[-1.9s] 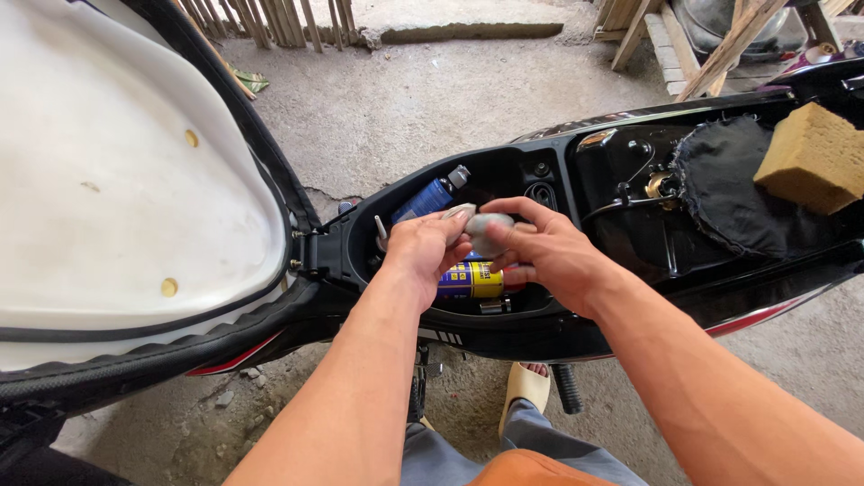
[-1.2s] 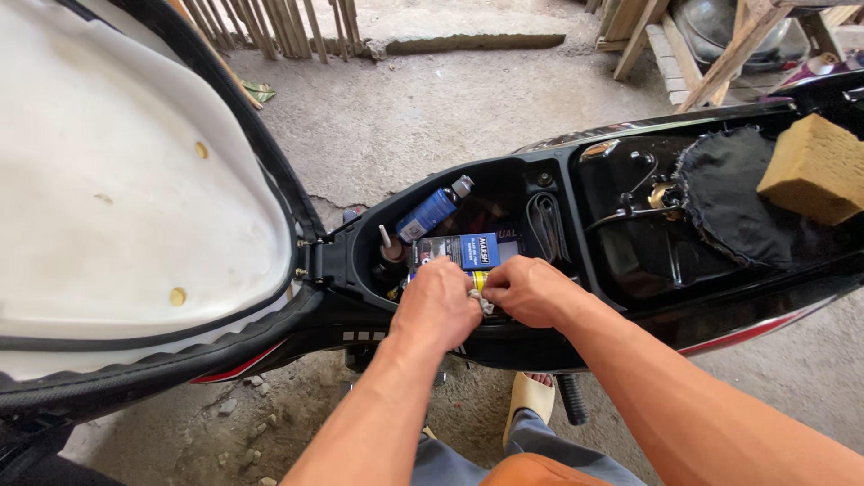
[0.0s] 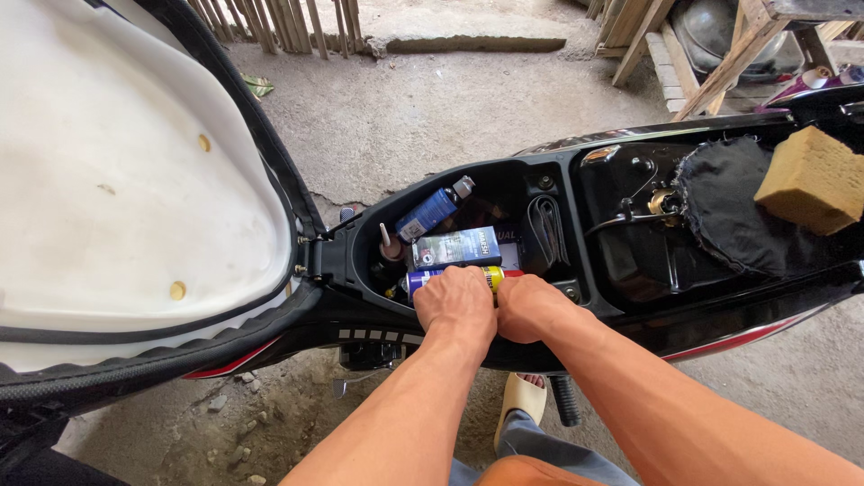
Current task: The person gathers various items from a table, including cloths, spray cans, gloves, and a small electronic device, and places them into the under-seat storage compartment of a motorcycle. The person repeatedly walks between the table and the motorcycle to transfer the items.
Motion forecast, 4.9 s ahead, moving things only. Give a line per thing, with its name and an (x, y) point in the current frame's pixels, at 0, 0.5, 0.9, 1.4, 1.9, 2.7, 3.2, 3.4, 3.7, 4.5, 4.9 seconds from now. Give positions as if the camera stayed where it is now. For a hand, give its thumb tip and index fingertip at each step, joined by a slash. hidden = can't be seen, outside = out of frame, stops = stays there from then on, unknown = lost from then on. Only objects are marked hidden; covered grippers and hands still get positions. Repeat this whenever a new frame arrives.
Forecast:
blue and yellow spray can: (464, 277) (464, 277) (464, 277) (464, 277) (460, 275) (446, 281) (471, 298) (471, 298) (471, 298) hidden hidden
left hand: (474, 302)/(473, 293) (481, 324)/(470, 307) (485, 320)/(474, 308) (492, 320)/(482, 311) (492, 306)/(484, 296) (411, 272)/(414, 273) (412, 285)/(388, 270) (351, 405)/(316, 402) outside unknown
right hand: (498, 319)/(512, 314) (500, 315)/(511, 303) (490, 299)/(507, 292) (488, 295)/(498, 303) (538, 285)/(516, 282) (475, 295)/(465, 283) (421, 279)/(405, 255) (389, 421)/(360, 385) outside unknown

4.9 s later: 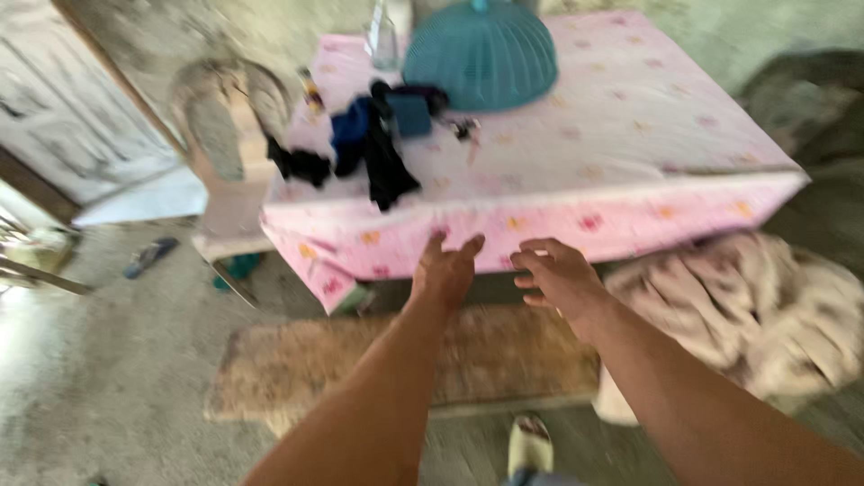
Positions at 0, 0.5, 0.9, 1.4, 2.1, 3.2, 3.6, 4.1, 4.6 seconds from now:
thin red straw: (473, 151) (473, 151) (476, 146) (493, 147) (474, 128) (458, 58) (424, 14) (449, 26) hidden
small clear bottle with black cap: hidden (390, 122) (390, 122) (392, 117) (417, 118) stops
blue and purple cloths: (371, 119) (371, 119) (371, 119) (371, 119) (371, 119) (383, 108) (379, 107) (404, 93) outside
blue sponge block: (410, 115) (410, 115) (410, 115) (410, 115) (410, 115) (410, 115) (410, 115) (407, 110) (391, 101)
left hand: (480, 238)/(440, 233) (430, 180)/(389, 182) (377, 159)/(365, 162) (401, 122)/(385, 118) (426, 133)/(416, 128) (387, 88)/(373, 86) (383, 84)/(375, 86) (378, 52)/(368, 67) outside
right hand: (517, 257)/(519, 250) (459, 174)/(457, 173) (461, 159)/(473, 174) (475, 154)/(481, 173) (441, 145)/(442, 150) (440, 75)/(432, 76) (413, 27)/(404, 31) (441, 39)/(433, 46) outside

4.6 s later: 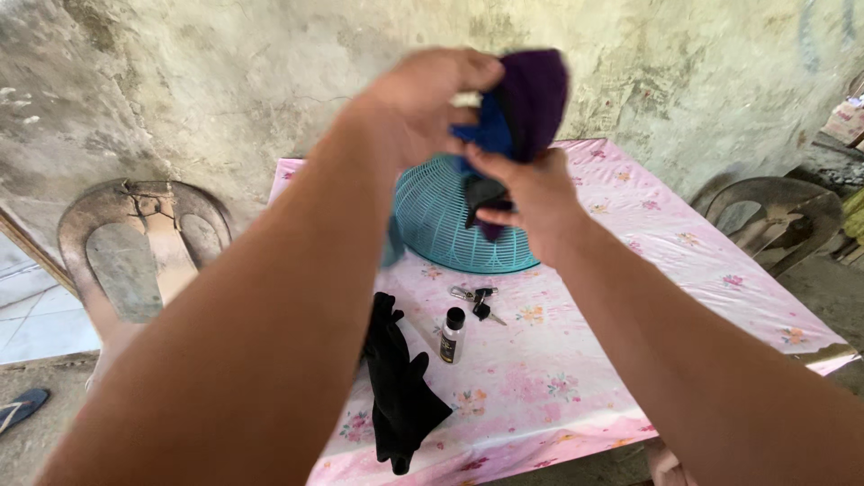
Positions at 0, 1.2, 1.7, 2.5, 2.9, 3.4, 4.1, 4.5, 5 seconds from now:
thin red straw: hidden (471, 279) (556, 280) (532, 281) (516, 282) (520, 271) (525, 255) (524, 311) (509, 309)
small clear bottle with black cap: (451, 335) (471, 329) (538, 316) (527, 322) stops
blue and purple cloths: (513, 121) (598, 278) stops
black fingerless glove: hidden (365, 329) (373, 325) (352, 346) (347, 382) (388, 354) (404, 360) (373, 335) (375, 336)
black full-finger glove: (401, 392) (401, 392) (410, 368) (390, 385) (442, 334) (414, 301) (447, 293) (442, 332) (448, 343)
left hand: (500, 67)/(506, 66) (382, 372)/(359, 361) (370, 353)/(374, 345) (358, 346)/(379, 339) (301, 361)/(339, 352) (383, 327)/(422, 324) (385, 340)/(425, 333) (382, 324)/(425, 305) (407, 331)/(435, 322)
right hand: (478, 157)/(495, 154) (455, 339)/(482, 315) (522, 331)/(560, 318) (399, 381)/(428, 366) (481, 320)/(483, 320) (455, 359)/(453, 352) (496, 269)/(471, 276) (489, 342)/(475, 347) (475, 351)/(486, 345)

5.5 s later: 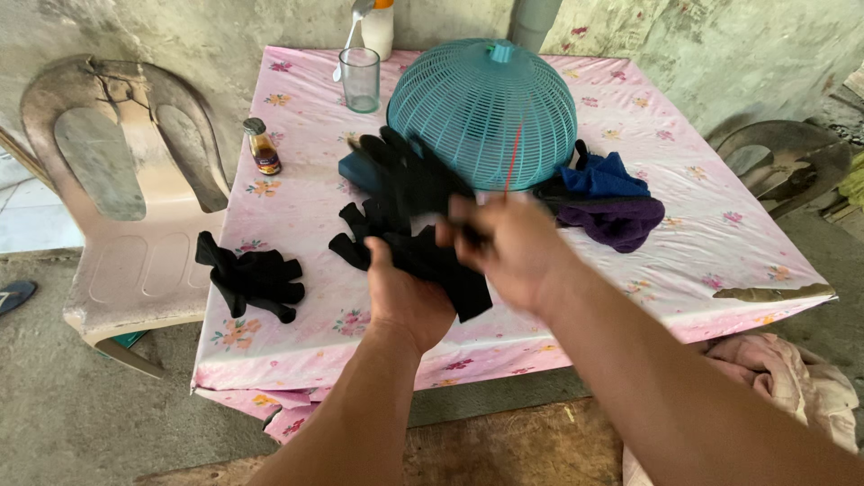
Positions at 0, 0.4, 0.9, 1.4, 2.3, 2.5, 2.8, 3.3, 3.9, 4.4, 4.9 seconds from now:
thin red straw: (513, 162) (502, 222) (532, 152) (390, 183) (339, 151) (330, 147) (372, 124) (360, 168) (383, 106) (401, 104) (485, 212)
black fingerless glove: (251, 278) (251, 278) (261, 271) (305, 276) (301, 222) (328, 228) (371, 242) (366, 242) (365, 221) (383, 273) (355, 255)
black fingerless glove: (405, 254) (375, 233) (379, 245) (381, 244) (369, 272) (368, 287) (405, 250) (417, 266) (426, 259) (407, 263) (366, 262)
black full-finger glove: (421, 182) (461, 252) (455, 206) (465, 286) (465, 286) (465, 286) (465, 286) (465, 286) (465, 286) (465, 286) (461, 266)
left hand: (369, 241)/(434, 228) (422, 214)/(457, 214) (255, 271)/(218, 282) (286, 269)/(262, 300) (277, 207)/(282, 220) (312, 199)/(318, 209) (352, 214)/(371, 223) (350, 188)/(368, 192) (353, 189)/(366, 195) (397, 228)/(404, 220) (322, 231)/(343, 235)
right hand: (467, 209)/(469, 206) (459, 265)/(469, 269) (489, 193)/(496, 193) (410, 260)/(433, 233) (355, 220)/(374, 202) (357, 241)/(382, 203) (400, 198)/(413, 174) (422, 208)/(420, 202) (424, 206)/(439, 168) (399, 186)/(428, 163) (464, 274)/(509, 243)

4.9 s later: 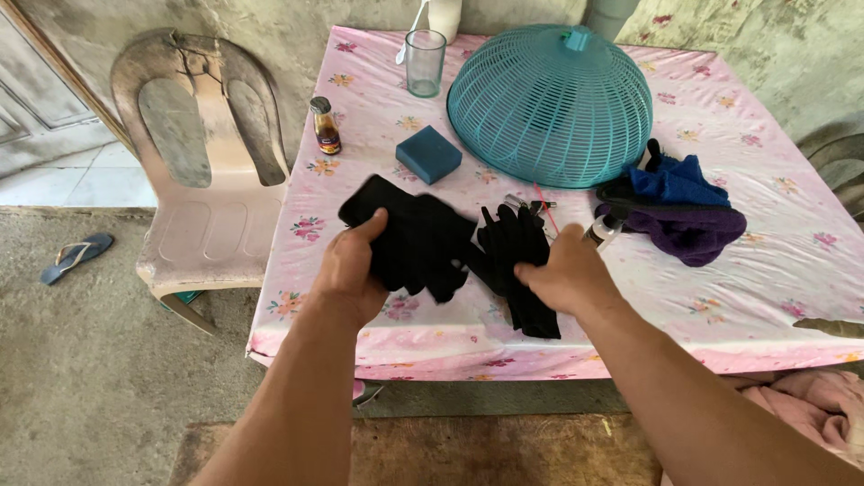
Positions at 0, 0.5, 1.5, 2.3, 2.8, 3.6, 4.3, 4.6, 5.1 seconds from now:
thin red straw: (547, 209) (551, 208) (656, 349) hidden hidden hidden hidden hidden hidden
black fingerless glove: (409, 240) (384, 265) (560, 325) hidden hidden hidden hidden hidden hidden
black fingerless glove: (420, 248) (395, 271) (558, 322) hidden hidden hidden hidden hidden hidden
black full-finger glove: (516, 263) (496, 263) (573, 329) hidden hidden hidden hidden hidden hidden
left hand: (381, 214)/(400, 219) (352, 227)/(365, 232) (568, 312)/(573, 297) unknown
right hand: (518, 272)/(568, 244) (504, 246)/(514, 245) (587, 333)/(575, 329) unknown

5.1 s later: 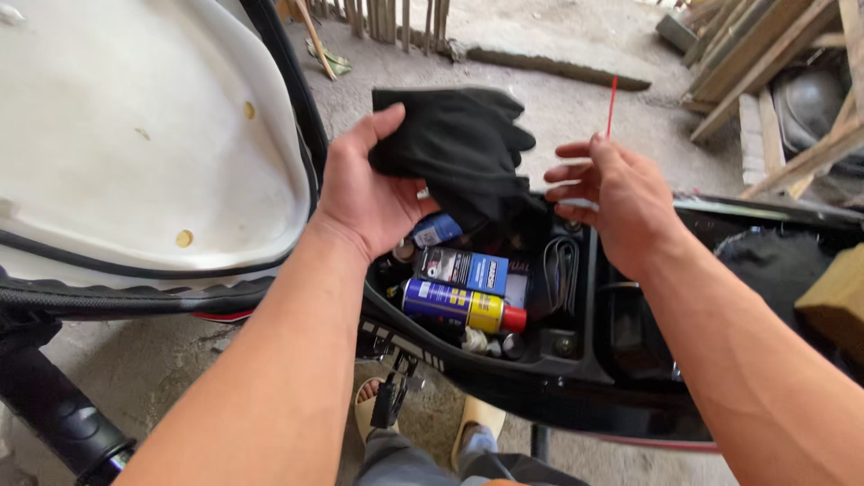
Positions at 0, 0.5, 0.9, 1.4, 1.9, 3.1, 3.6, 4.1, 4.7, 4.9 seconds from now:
thin red straw: (610, 108) (576, 173) (550, 199) (524, 233) (504, 226) hidden hidden hidden hidden hidden
black fingerless glove: (452, 149) (442, 226) (464, 264) (448, 263) (440, 253) (454, 268) (435, 338) hidden hidden hidden
black fingerless glove: (455, 154) (444, 231) (464, 265) (448, 264) (440, 254) (454, 268) (435, 338) hidden hidden hidden
black full-finger glove: (456, 140) (449, 223) (472, 262) (452, 261) (444, 251) (457, 267) (437, 337) hidden hidden hidden
left hand: (392, 111)/(434, 126) (408, 196)/(437, 198) (432, 250)/(436, 248) (407, 253)/(389, 244) (418, 252)/(385, 237) (472, 286)/(417, 243) (316, 417)/(231, 385) outside unknown
right hand: (596, 139)/(559, 156) (558, 201)/(522, 208) (537, 221)/(519, 235) (514, 252)/(527, 268) (479, 279)/(498, 249) (473, 299)/(486, 272) (321, 416)/(321, 348) outside unknown

